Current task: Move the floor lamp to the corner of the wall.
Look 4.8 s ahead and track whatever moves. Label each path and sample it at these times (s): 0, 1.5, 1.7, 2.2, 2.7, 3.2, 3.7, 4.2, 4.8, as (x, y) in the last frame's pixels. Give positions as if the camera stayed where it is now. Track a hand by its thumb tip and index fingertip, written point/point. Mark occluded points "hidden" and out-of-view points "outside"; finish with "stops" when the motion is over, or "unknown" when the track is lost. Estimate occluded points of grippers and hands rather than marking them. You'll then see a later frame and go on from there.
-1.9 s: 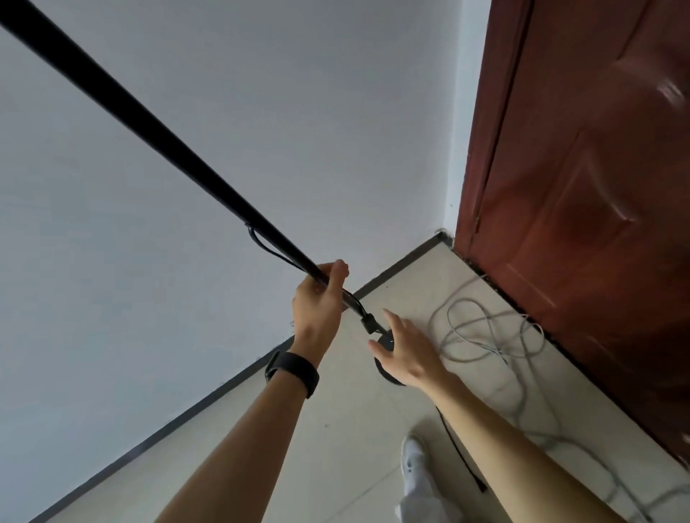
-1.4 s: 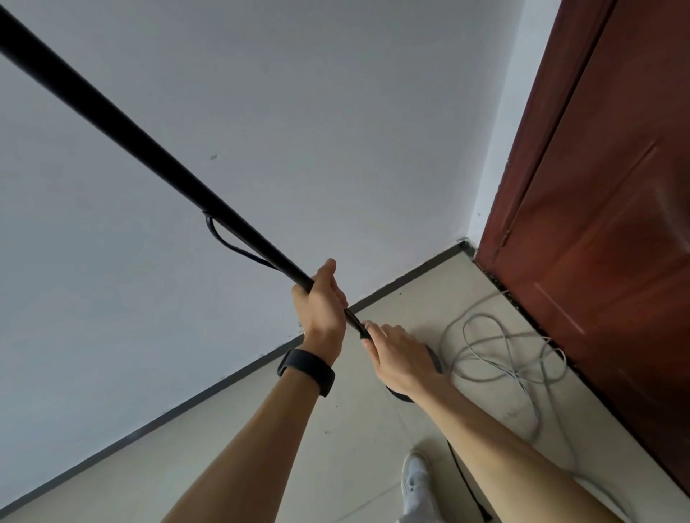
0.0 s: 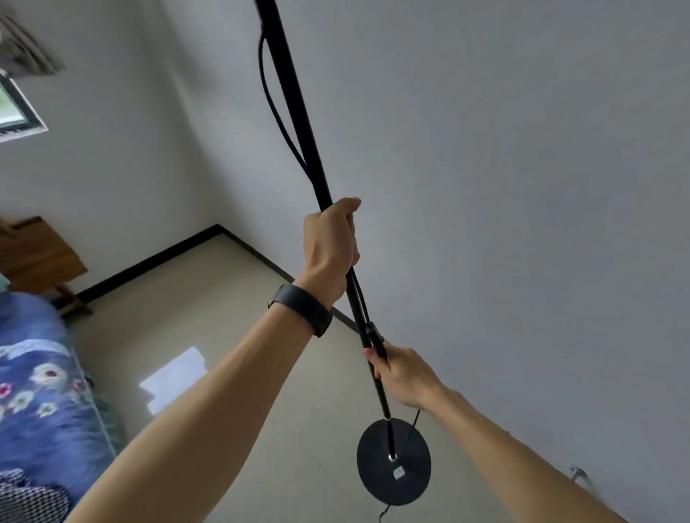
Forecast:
black floor lamp: (326, 205) (129, 106) (126, 101) (128, 108) (141, 127) (150, 136) (170, 170) (188, 205) (194, 200)
black power cord with switch and plug: (383, 354) (185, 162) (186, 157) (186, 150) (183, 169) (194, 179) (204, 200) (206, 227) (212, 217)
left hand: (356, 210)/(334, 231) (141, 107)/(136, 113) (138, 109)/(137, 114) (138, 117)/(134, 119) (151, 135)/(148, 137) (158, 143)/(159, 145) (181, 178)/(181, 181) (196, 217)/(197, 214) (204, 211)/(204, 209)
right hand: (368, 346)/(378, 368) (179, 168)/(190, 177) (179, 160)/(189, 168) (183, 152)/(190, 157) (184, 171)/(186, 172) (194, 183)/(196, 185) (206, 207)/(206, 209) (203, 232)/(205, 231) (210, 226)/(212, 227)

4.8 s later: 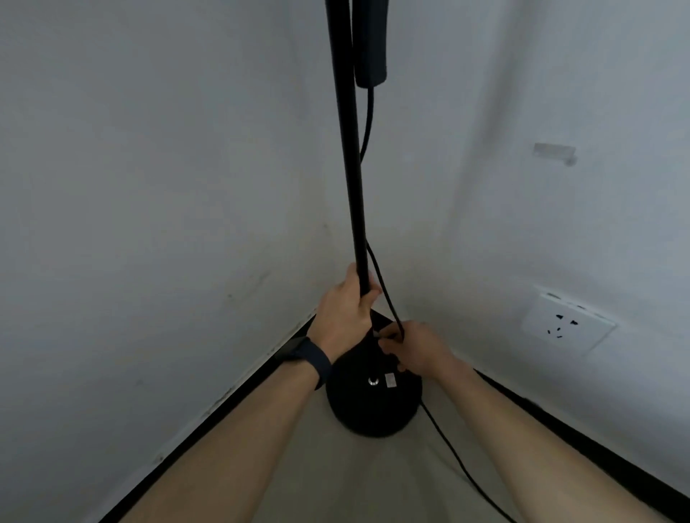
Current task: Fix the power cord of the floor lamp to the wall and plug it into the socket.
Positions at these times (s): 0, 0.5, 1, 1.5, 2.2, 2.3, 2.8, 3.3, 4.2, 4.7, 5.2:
black floor lamp: (360, 253) (343, 232) (360, 289) stops
black power cord with switch and plug: (388, 302) (458, 267) (564, 202) (570, 150) (620, 197) (642, 222) outside outside outside outside outside
left hand: (373, 291)/(372, 281) (393, 296)/(358, 310) (516, 174)/(527, 186) (503, 144)/(490, 162) (590, 152)/(584, 187) (646, 169)/(626, 202) outside/(684, 208) outside/(683, 200) outside outside (605, 421)/(621, 409)
right hand: (380, 340)/(381, 338) (491, 261)/(477, 288) (616, 223)/(612, 246) (666, 127)/(653, 152) (658, 251)/(640, 285) (661, 268)/(648, 309) outside outside outside outside (685, 369)/(664, 374)

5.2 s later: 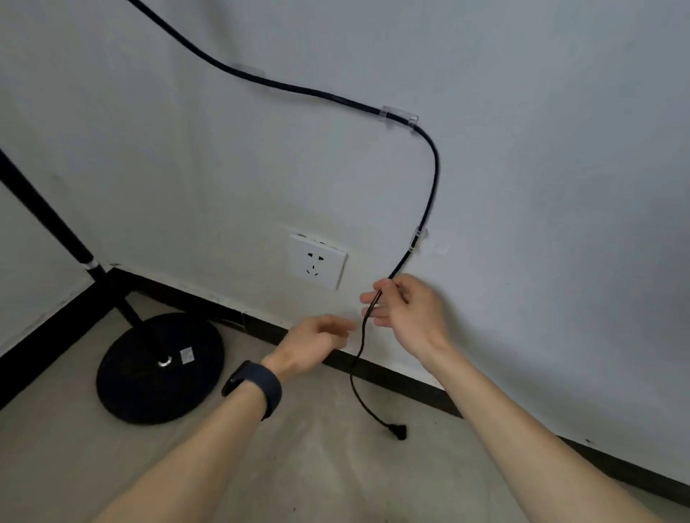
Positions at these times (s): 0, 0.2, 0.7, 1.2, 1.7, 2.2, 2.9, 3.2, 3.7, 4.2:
black power cord with switch and plug: (437, 162) (447, 162) (448, 185) (437, 228) (433, 257) (432, 250) (435, 247) (433, 248) (425, 244) (433, 207)
left hand: (345, 338)/(357, 325) (343, 345)/(347, 360) (325, 338)/(321, 349) (296, 340)/(295, 346) (301, 322)/(299, 325) (284, 334)/(274, 339) (291, 316)/(276, 318) (299, 309)/(292, 312) (301, 309)/(296, 307) (298, 318)/(285, 310)
right hand: (385, 282)/(374, 289) (385, 275)/(370, 281) (353, 313)/(347, 323) (346, 327)/(346, 332) (332, 322)/(333, 323) (347, 328)/(342, 332) (385, 349)/(382, 352) (407, 356)/(404, 358) (391, 354)/(389, 361) (365, 361)/(370, 362)

